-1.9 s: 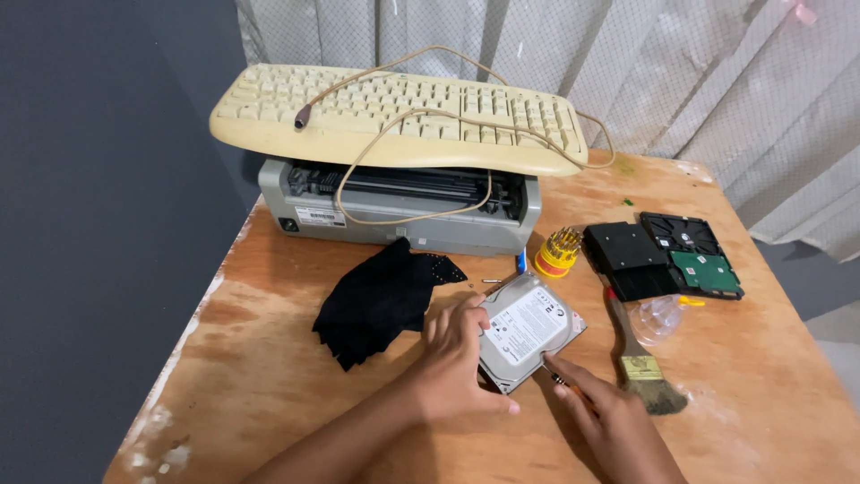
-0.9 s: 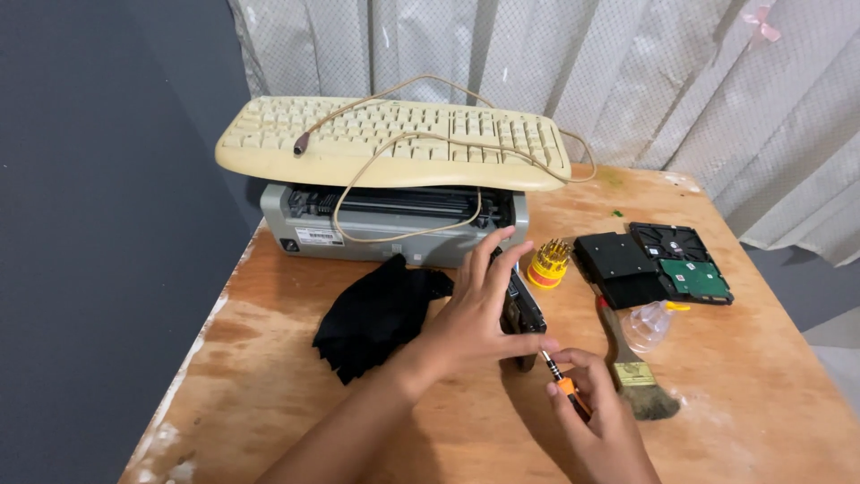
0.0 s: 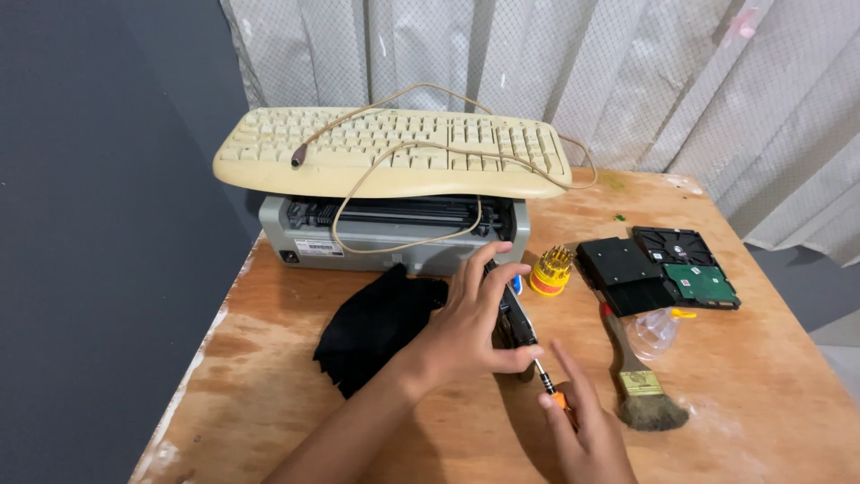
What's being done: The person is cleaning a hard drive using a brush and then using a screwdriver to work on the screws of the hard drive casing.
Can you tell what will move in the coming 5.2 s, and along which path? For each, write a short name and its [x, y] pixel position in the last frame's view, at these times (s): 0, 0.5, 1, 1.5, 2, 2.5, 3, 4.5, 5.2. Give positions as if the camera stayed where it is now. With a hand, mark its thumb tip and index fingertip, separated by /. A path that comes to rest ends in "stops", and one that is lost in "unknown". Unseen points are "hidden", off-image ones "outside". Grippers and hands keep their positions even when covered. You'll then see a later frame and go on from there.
orange and black screwdriver: [560, 402] [558, 404] [567, 397] [564, 400] [558, 393] [557, 390] [554, 387] [544, 369] [559, 416]
right hand: [546, 399]/[557, 340] [555, 391]/[539, 350] [551, 393]/[557, 346] [549, 395]/[552, 356] [543, 390]/[549, 364] [542, 387]/[548, 385] [540, 384]/[546, 390] [539, 383]/[554, 396] [539, 366]/[545, 397]

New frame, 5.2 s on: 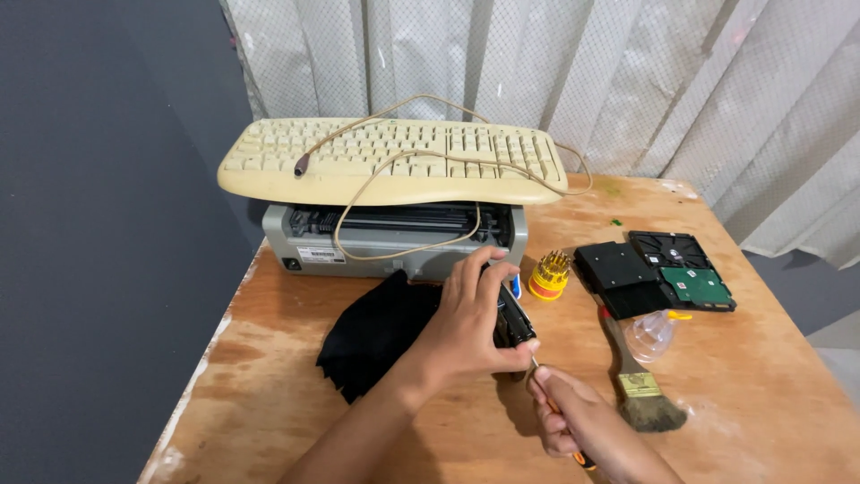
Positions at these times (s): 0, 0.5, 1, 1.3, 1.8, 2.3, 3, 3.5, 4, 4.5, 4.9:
silver hard drive with white label: [513, 319] [516, 318] [521, 320] [519, 320] [520, 322] [516, 322] [510, 322] [503, 311] [509, 323] [535, 350] [523, 334]
orange and black screwdriver: [560, 418] [545, 372] [568, 422] [571, 421] [572, 387] [564, 363] [553, 368] [546, 358] [559, 376] [596, 425] [578, 402]
small metal screwdriver bit: [533, 360] [536, 361] [539, 362] [536, 362] [559, 366] [546, 342] [533, 338] [537, 341] [548, 359] [573, 397] [562, 374]
left hand: [528, 347]/[513, 273] [535, 346]/[517, 273] [543, 349]/[521, 275] [536, 350]/[520, 274] [544, 346]/[527, 268] [540, 354]/[524, 269] [530, 358]/[516, 266] [535, 361]/[468, 264] [536, 380]/[480, 273] [562, 407]/[513, 291] [551, 377]/[496, 279]
right hand: [540, 369]/[546, 400] [541, 384]/[547, 389] [545, 371]/[545, 392] [545, 370]/[545, 389] [570, 390]/[562, 383] [563, 369]/[563, 386] [543, 367]/[527, 329] [545, 359]/[526, 321] [561, 381]/[538, 339] [581, 430]/[571, 401] [571, 407]/[567, 376]

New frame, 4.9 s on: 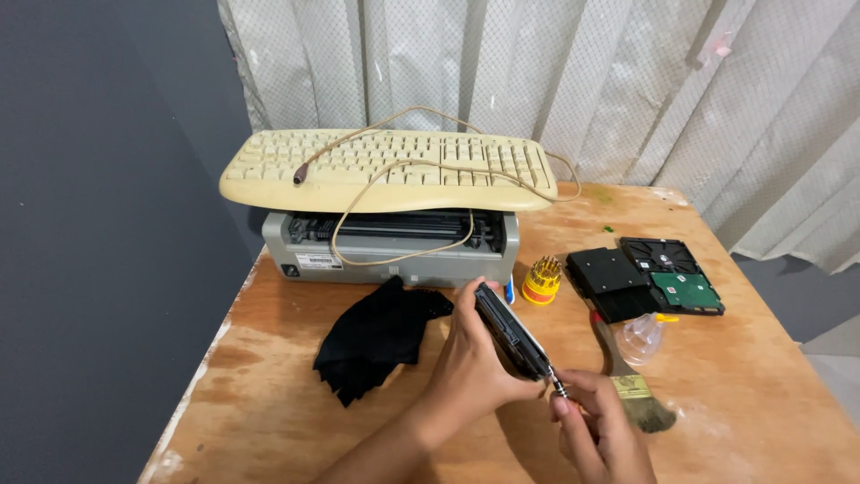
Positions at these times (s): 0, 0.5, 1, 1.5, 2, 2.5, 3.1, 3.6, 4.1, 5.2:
silver hard drive with white label: [512, 335] [503, 320] [497, 323] [500, 326] [497, 319] [498, 340] [494, 337] [493, 337] [492, 338] [511, 379]
orange and black screwdriver: [567, 402] [613, 434] [586, 383] [563, 405] [570, 389] [559, 399] [553, 340] [557, 346] [640, 300] [617, 363]
small metal screwdriver bit: [552, 375] [546, 367] [544, 363] [537, 370] [537, 374] [530, 382] [507, 329] [515, 332] hidden [577, 349]
left hand: [540, 377]/[485, 281] [534, 374]/[478, 265] [547, 381]/[466, 271] [533, 373]/[473, 269] [529, 381]/[474, 256] [520, 396]/[487, 275] [518, 379]/[475, 273] [516, 368]/[472, 270] [514, 366]/[468, 271] [481, 431]/[447, 336]
right hand: [561, 407]/[557, 377] [609, 439]/[597, 409] [541, 378]/[552, 373] [541, 369]/[546, 400] [539, 383]/[544, 369] [529, 384]/[526, 355] [514, 331]/[516, 334] [516, 334]/[515, 332] [601, 270]/[597, 271] [578, 356]/[572, 350]

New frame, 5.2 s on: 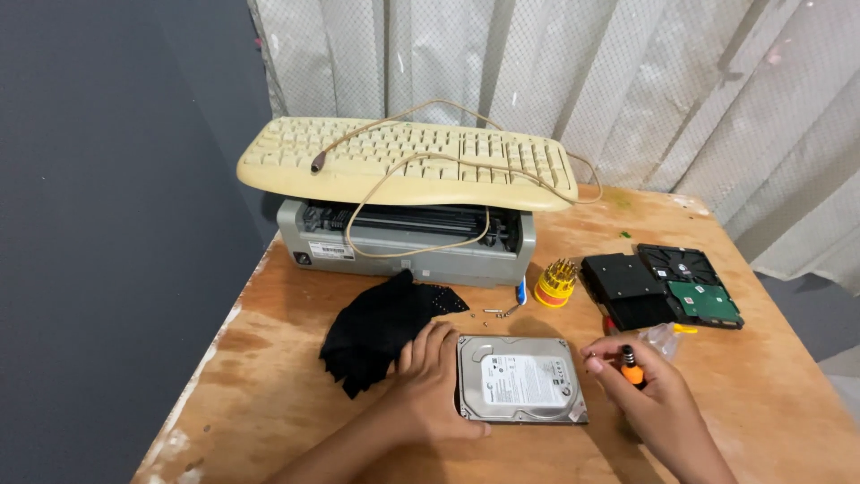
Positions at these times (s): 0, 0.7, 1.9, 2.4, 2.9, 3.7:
orange and black screwdriver: [632, 371] [575, 326] [560, 333] [559, 336] [557, 331] [564, 319]
small metal screwdriver bit: [590, 355] [519, 305] [523, 306] [520, 312] [520, 310] [517, 303]
left hand: [487, 431]/[457, 333] [510, 308]/[511, 304] [517, 308]/[523, 294] [520, 313]/[521, 309] [517, 310]/[528, 307] [511, 304]/[516, 302]
right hand: [591, 362]/[585, 356] [569, 329]/[569, 316] [544, 338]/[549, 319] [538, 346]/[542, 326] [541, 338]/[536, 319] [555, 328]/[555, 308]

